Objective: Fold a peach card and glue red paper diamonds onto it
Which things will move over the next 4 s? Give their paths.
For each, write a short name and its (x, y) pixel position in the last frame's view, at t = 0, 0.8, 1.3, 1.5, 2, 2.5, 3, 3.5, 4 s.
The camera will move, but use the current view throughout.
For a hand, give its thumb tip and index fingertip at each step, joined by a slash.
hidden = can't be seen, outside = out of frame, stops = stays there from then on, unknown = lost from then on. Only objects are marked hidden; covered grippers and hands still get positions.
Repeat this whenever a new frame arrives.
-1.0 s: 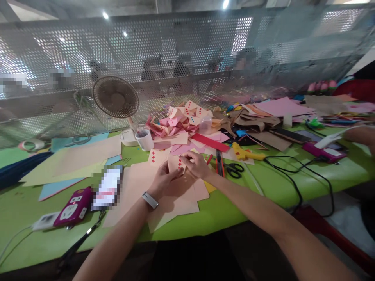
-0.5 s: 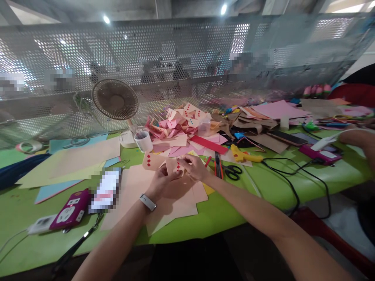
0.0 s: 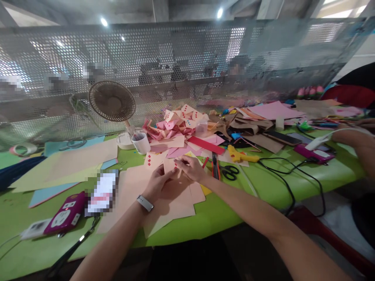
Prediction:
peach card with red diamonds: (163, 162) (163, 162) (161, 162) (161, 162) (162, 156) (167, 155) (169, 155) (167, 153) (177, 139)
left hand: (177, 169)/(177, 164) (176, 169)/(175, 162) (175, 169)/(174, 163) (174, 168)/(173, 161) (166, 163)/(168, 161) (154, 157)/(156, 160) (157, 157)/(159, 160) (155, 157)/(157, 160) (172, 166)/(173, 163)
right hand: (175, 161)/(181, 167) (176, 161)/(182, 168) (176, 161)/(182, 168) (181, 155)/(181, 164) (180, 154)/(179, 158) (182, 146)/(184, 150) (230, 112)/(228, 119) (192, 151)/(193, 160) (194, 141)/(196, 146)

